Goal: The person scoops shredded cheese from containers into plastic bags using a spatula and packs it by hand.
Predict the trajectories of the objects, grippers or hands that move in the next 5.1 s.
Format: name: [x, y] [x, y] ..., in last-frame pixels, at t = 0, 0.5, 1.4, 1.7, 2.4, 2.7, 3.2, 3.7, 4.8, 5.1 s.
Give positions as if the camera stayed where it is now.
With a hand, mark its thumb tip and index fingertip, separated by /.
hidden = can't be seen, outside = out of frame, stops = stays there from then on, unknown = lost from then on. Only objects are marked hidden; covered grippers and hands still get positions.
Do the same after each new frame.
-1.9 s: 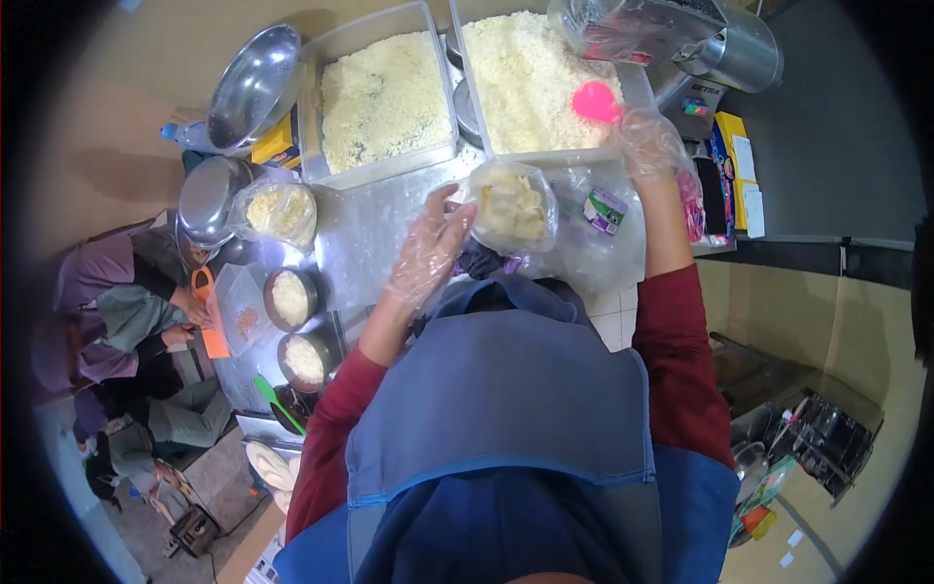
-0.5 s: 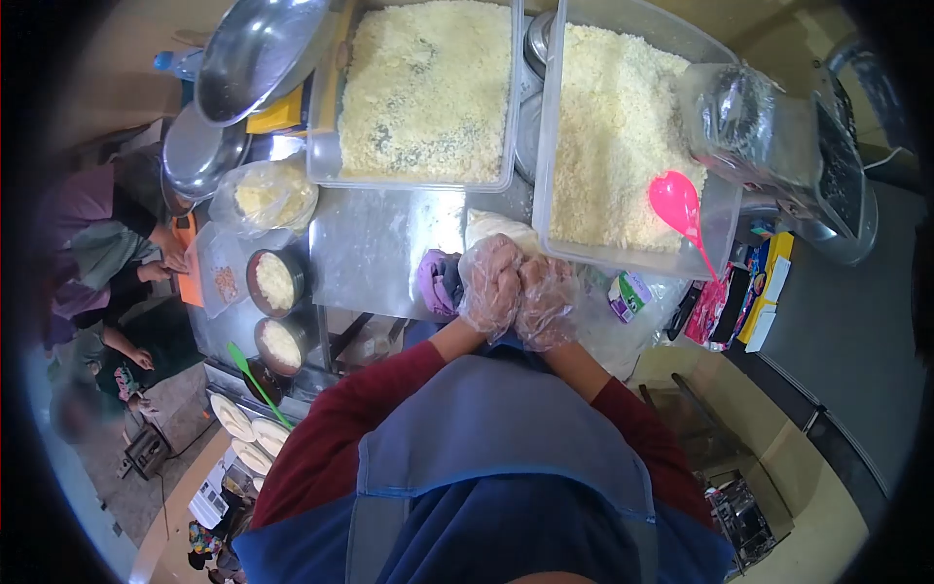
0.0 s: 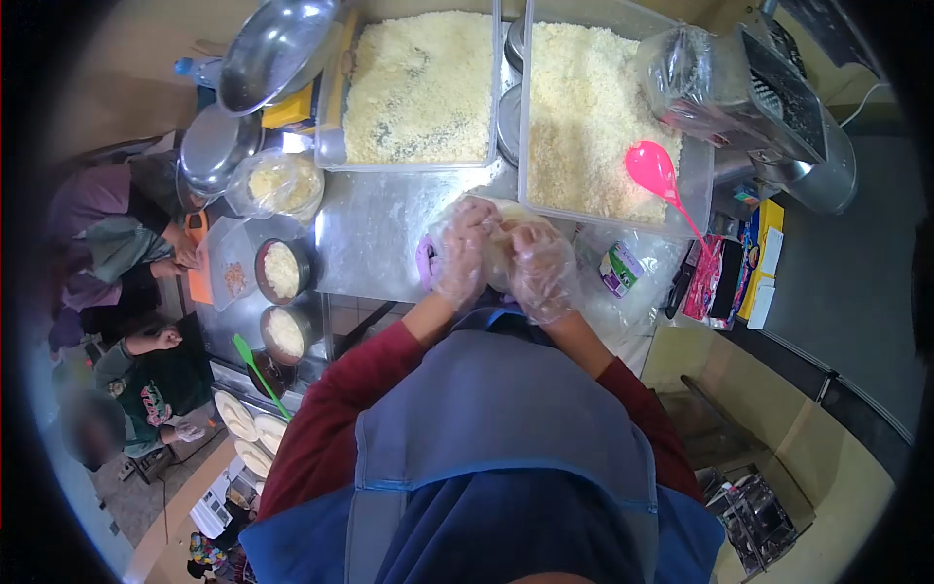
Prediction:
pink plastic spoon: [661, 181] [661, 181] [661, 181] [661, 181] [661, 181] [657, 174] [666, 147] [632, 131] [449, 50] [485, 14]
clear piping bag of white cream: [499, 242] [492, 248] [451, 261] [454, 261] [478, 236] [512, 210] [485, 226] stops
left hand: [490, 225]/[495, 225] [453, 251]/[459, 238] [394, 257]/[406, 246] [421, 258]/[414, 240] [466, 206]/[475, 185] [491, 205]/[469, 162] [401, 286]/[372, 258] [398, 283]/[380, 258] [353, 162]/[359, 165] [359, 166]/[360, 165]
right hand: [509, 248]/[510, 236] [513, 250]/[510, 237] [402, 255]/[407, 240] [419, 259]/[410, 240] [495, 235]/[491, 200] [669, 191]/[685, 170] [661, 181]/[684, 181] [656, 183]/[662, 162] [430, 50]/[435, 50] [478, 30]/[478, 22]

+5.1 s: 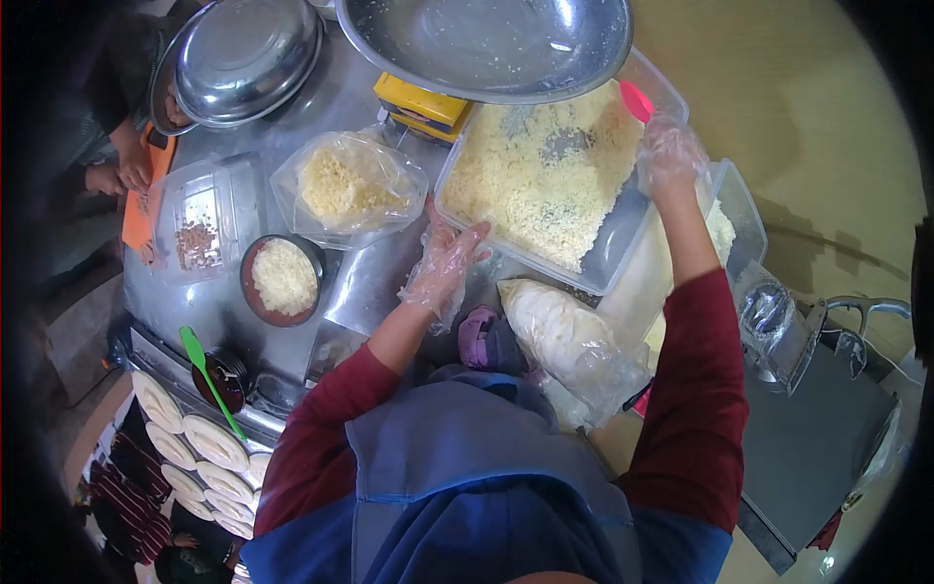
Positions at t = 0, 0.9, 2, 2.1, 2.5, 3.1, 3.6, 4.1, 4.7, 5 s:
pink plastic spoon: [638, 104] [535, 197] [609, 188] [614, 161] [583, 168] [602, 132] [615, 106] [589, 127] [555, 154] [637, 104]
right hand: [644, 136]/[651, 132] [567, 195]/[559, 177] [644, 172]/[644, 160] [647, 163]/[646, 155] [610, 176]/[607, 169] [590, 90]/[595, 81] [620, 127]/[625, 109] [570, 115]/[565, 111] [571, 170]/[573, 168] [646, 133]/[648, 130]

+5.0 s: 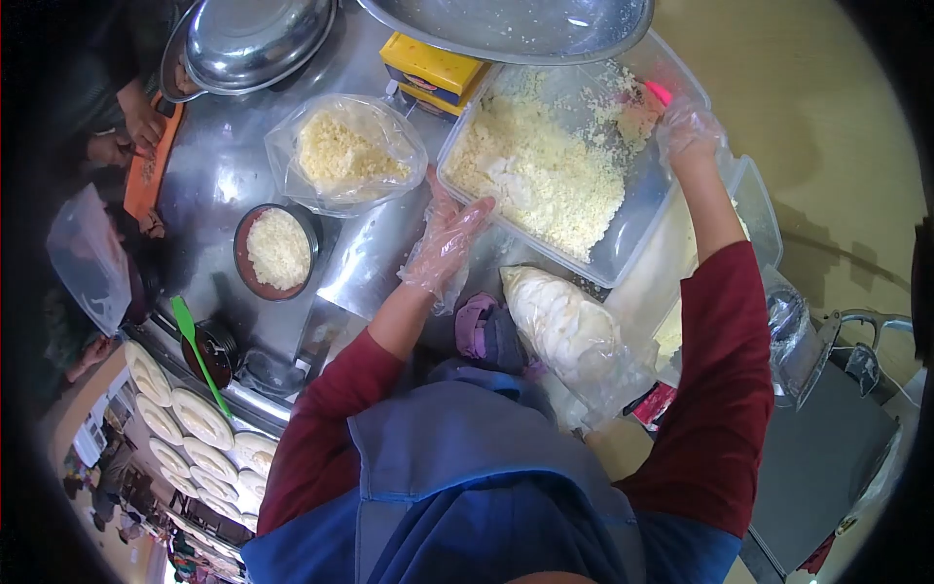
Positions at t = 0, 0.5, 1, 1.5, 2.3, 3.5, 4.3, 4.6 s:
pink plastic spoon: [657, 95] [565, 166] [552, 147] [548, 191] [532, 188] [652, 155] [646, 80] [580, 57]
left hand: [487, 200]/[465, 173] [491, 202]/[430, 175] [484, 196]/[461, 165] [487, 200]/[437, 169] [464, 235]/[467, 216] [553, 181]/[549, 163] [516, 207]/[527, 182] [503, 214]/[526, 196]
right hand: [664, 123]/[667, 121] [583, 183]/[582, 178] [580, 167]/[583, 159] [584, 211]/[591, 218] [562, 205]/[560, 193] [661, 193]/[658, 177] [658, 107]/[659, 99] [576, 62]/[572, 48]

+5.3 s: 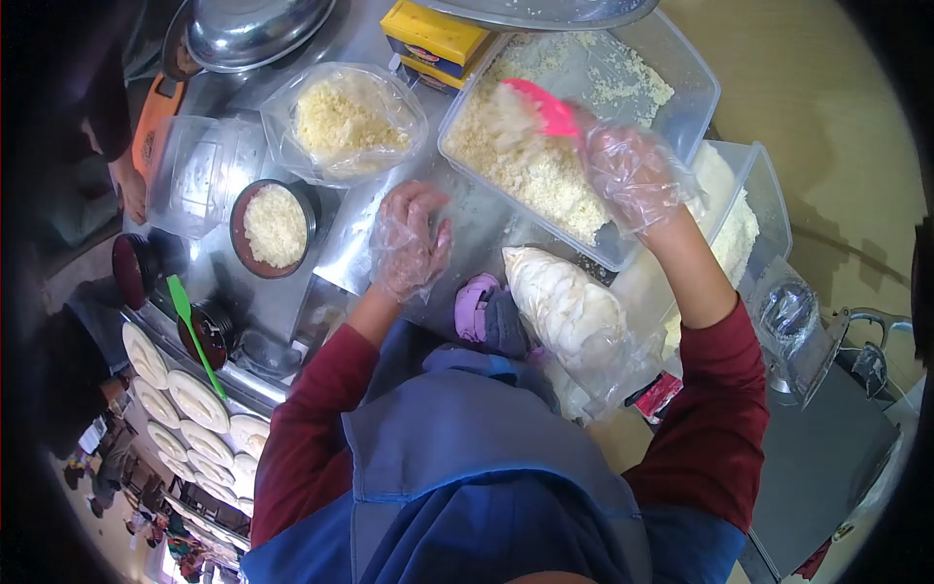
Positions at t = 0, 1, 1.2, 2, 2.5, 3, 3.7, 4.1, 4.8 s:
pink plastic spoon: [552, 114] [666, 68] [637, 117] [573, 115] [545, 109] [526, 93] [556, 170] [609, 145] [603, 175]
left hand: [445, 224]/[442, 197] [455, 207]/[449, 169] [457, 209]/[448, 171] [460, 211]/[454, 170] stops
right hand: [576, 150]/[581, 123] [670, 101]/[668, 87] [666, 140]/[669, 133] [603, 160]/[604, 146] [572, 128]/[576, 125] [551, 100]/[558, 113] [591, 173]/[580, 149] [631, 146]/[632, 138] [631, 172]/[640, 173]

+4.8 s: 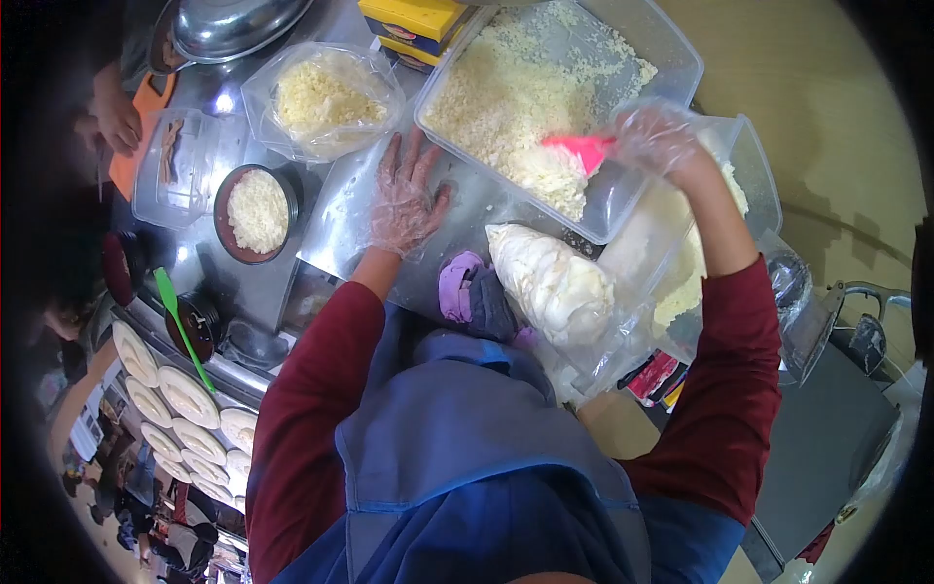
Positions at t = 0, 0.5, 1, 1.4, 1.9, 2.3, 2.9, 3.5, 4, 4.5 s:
pink plastic spoon: [585, 149] [616, 92] [642, 61] [546, 54] [544, 42] [543, 34] [593, 83] [602, 81] [585, 88] [634, 156]
right hand: [614, 144]/[622, 146] [638, 116]/[636, 106] [661, 86]/[667, 82] [561, 66]/[555, 38] [571, 29]/[573, 23] [550, 46]/[557, 46] [606, 99]/[607, 79] [609, 94]/[621, 93] [599, 97]/[605, 91] [654, 185]/[652, 171]

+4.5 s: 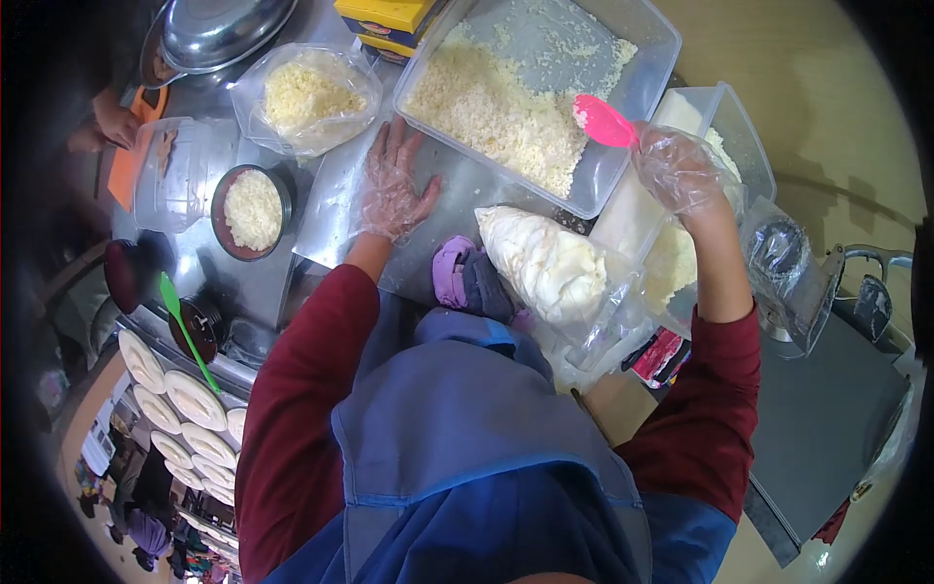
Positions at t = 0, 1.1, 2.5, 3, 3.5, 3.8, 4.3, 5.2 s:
pink plastic spoon: [613, 127] [632, 69] [587, 145] [556, 124] [598, 178] [680, 203] [714, 289] [727, 324]
right hand: [636, 154]/[633, 141] [656, 56]/[655, 46] [612, 151]/[621, 152] [579, 133]/[572, 127] [639, 191]/[621, 157] [701, 252]/[712, 204] [712, 328]/[732, 298] [715, 362]/[737, 335]

